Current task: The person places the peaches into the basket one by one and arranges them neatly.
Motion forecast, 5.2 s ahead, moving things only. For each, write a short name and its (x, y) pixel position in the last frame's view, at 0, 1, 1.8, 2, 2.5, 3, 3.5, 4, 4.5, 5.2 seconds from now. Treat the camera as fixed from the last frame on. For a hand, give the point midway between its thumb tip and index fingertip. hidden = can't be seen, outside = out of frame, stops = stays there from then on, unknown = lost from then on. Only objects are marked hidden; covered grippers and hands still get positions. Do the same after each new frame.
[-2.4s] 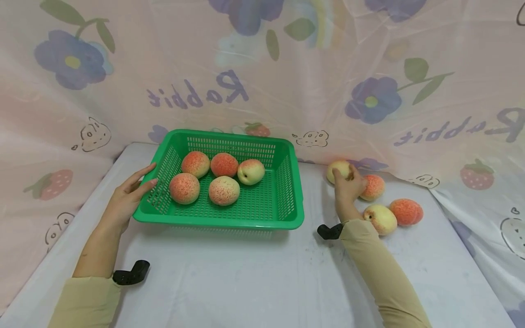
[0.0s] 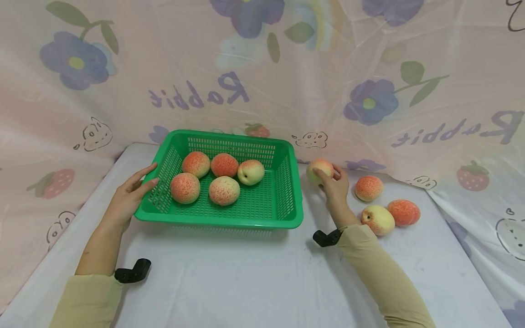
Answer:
yellow and red peach: (320, 172) (310, 152) (287, 149) (281, 150) (269, 160) (261, 171) (258, 184) (260, 191) (258, 194) (268, 199)
right hand: (327, 167) (317, 147) (292, 141) (286, 142) (272, 153) (262, 165) (258, 178) (260, 186) (260, 184) (267, 177)

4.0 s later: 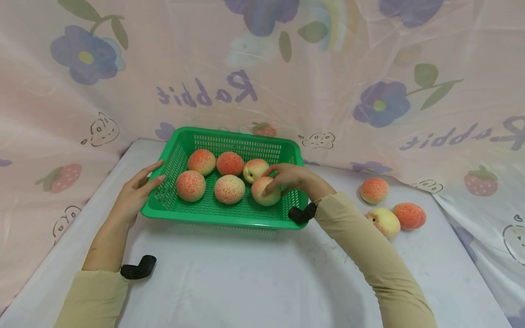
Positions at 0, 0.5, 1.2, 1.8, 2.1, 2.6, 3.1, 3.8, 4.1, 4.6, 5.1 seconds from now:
yellow and red peach: (266, 190) (263, 194) (274, 200) stops
right hand: (265, 186) (266, 184) (273, 177) (285, 173) (293, 168) (307, 171) (319, 181) (327, 193) (338, 194) (362, 194) (376, 198)

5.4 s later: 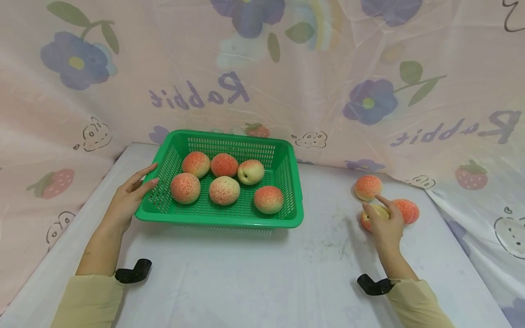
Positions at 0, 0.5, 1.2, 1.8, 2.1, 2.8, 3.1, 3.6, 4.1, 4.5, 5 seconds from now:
pale yellow peach: (376, 217) (377, 218) (373, 217) (352, 214) (341, 207) (329, 184) (324, 176) (307, 164) (289, 162) (275, 166) (261, 172)
right hand: (377, 199) (384, 208) (379, 210) (357, 204) (347, 197) (336, 175) (329, 166) (311, 153) (294, 152) (276, 156) (260, 164)

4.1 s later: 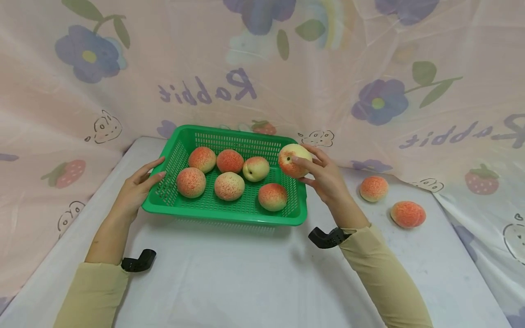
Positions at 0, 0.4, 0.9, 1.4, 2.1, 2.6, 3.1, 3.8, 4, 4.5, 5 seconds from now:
pale yellow peach: (294, 160) (280, 164) (266, 169) (256, 174) (247, 192) (242, 203) stops
right hand: (300, 150) (282, 154) (265, 161) (253, 168) (243, 189) (241, 198) (247, 187) (273, 175) (285, 167) (306, 158) (321, 157)

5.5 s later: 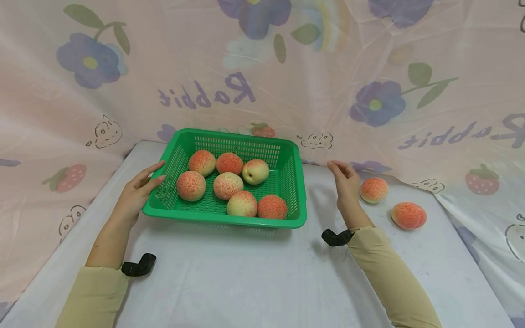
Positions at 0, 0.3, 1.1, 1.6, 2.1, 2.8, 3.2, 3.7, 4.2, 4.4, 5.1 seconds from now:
orange-red peach: (374, 190) (374, 190) (374, 190) (374, 190) (375, 185) (373, 188) (367, 188) (348, 187) (332, 184) (327, 182) (321, 172)
right hand: (333, 161) (337, 162) (357, 166) (364, 168) (376, 172) (380, 180) (373, 181) (355, 178) (338, 175) (333, 173) (326, 162)

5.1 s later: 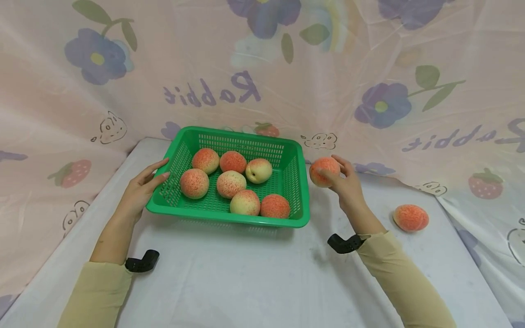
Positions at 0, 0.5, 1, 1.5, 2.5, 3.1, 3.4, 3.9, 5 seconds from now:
orange-red peach: (325, 172) (318, 161) (298, 162) (284, 168) (277, 180) stops
right hand: (330, 162) (321, 150) (299, 153) (283, 161) (273, 175) (276, 171) (281, 166) (301, 162) (344, 169)

